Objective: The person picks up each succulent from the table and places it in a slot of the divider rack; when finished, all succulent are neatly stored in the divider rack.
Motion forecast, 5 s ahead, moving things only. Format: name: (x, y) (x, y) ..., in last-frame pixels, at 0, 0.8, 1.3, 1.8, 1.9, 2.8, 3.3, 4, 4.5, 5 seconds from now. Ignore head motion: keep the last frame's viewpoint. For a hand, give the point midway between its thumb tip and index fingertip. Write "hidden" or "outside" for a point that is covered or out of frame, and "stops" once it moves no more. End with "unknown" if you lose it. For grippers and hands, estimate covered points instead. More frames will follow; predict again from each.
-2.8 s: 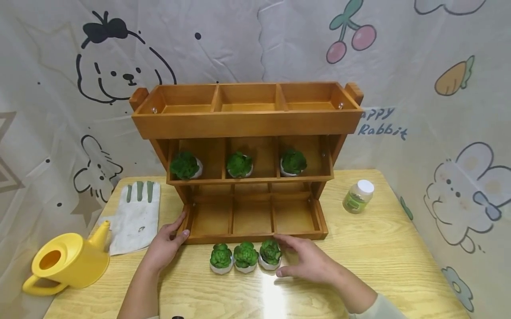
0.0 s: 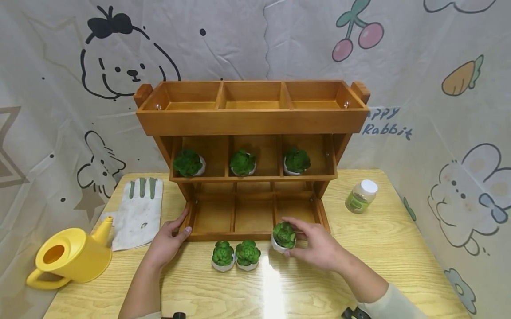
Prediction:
green succulent in white pot: (283, 238) (288, 224) (288, 217) stops
right hand: (282, 233) (286, 220) (287, 213) (287, 214) (287, 214) (287, 215) (286, 215) (289, 213) (289, 211) (285, 213)

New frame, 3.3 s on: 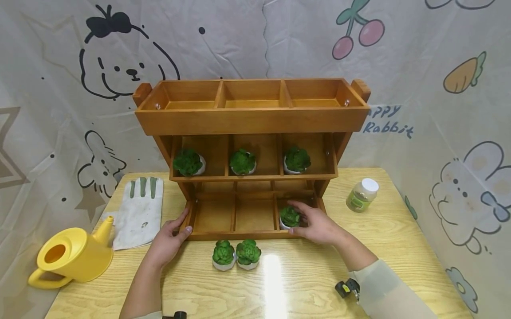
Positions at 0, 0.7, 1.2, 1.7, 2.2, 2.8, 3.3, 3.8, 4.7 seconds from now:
right hand: (287, 214) (289, 212) (289, 210) (285, 212) (275, 220) (262, 235) (255, 244) (250, 249) (245, 250)

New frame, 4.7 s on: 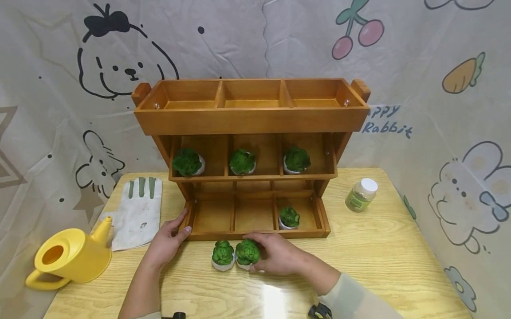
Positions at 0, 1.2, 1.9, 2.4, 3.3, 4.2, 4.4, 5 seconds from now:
green succulent in white pot: (248, 254) (247, 244) (244, 232) (244, 223) (243, 217) stops
right hand: (245, 250) (245, 244) (244, 230) (244, 221) (243, 214) stops

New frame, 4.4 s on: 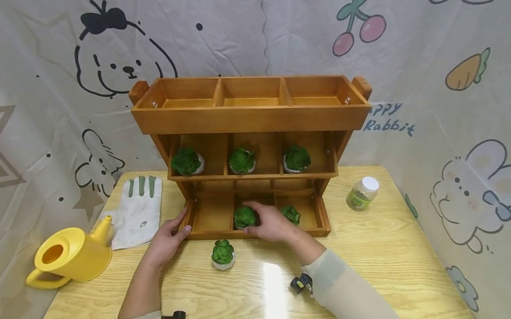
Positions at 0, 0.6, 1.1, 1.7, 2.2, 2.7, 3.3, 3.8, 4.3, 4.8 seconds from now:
right hand: (243, 214) (244, 214) (246, 212) (243, 218) (237, 229) (235, 238) (228, 247) (223, 249) (220, 248) (215, 243)

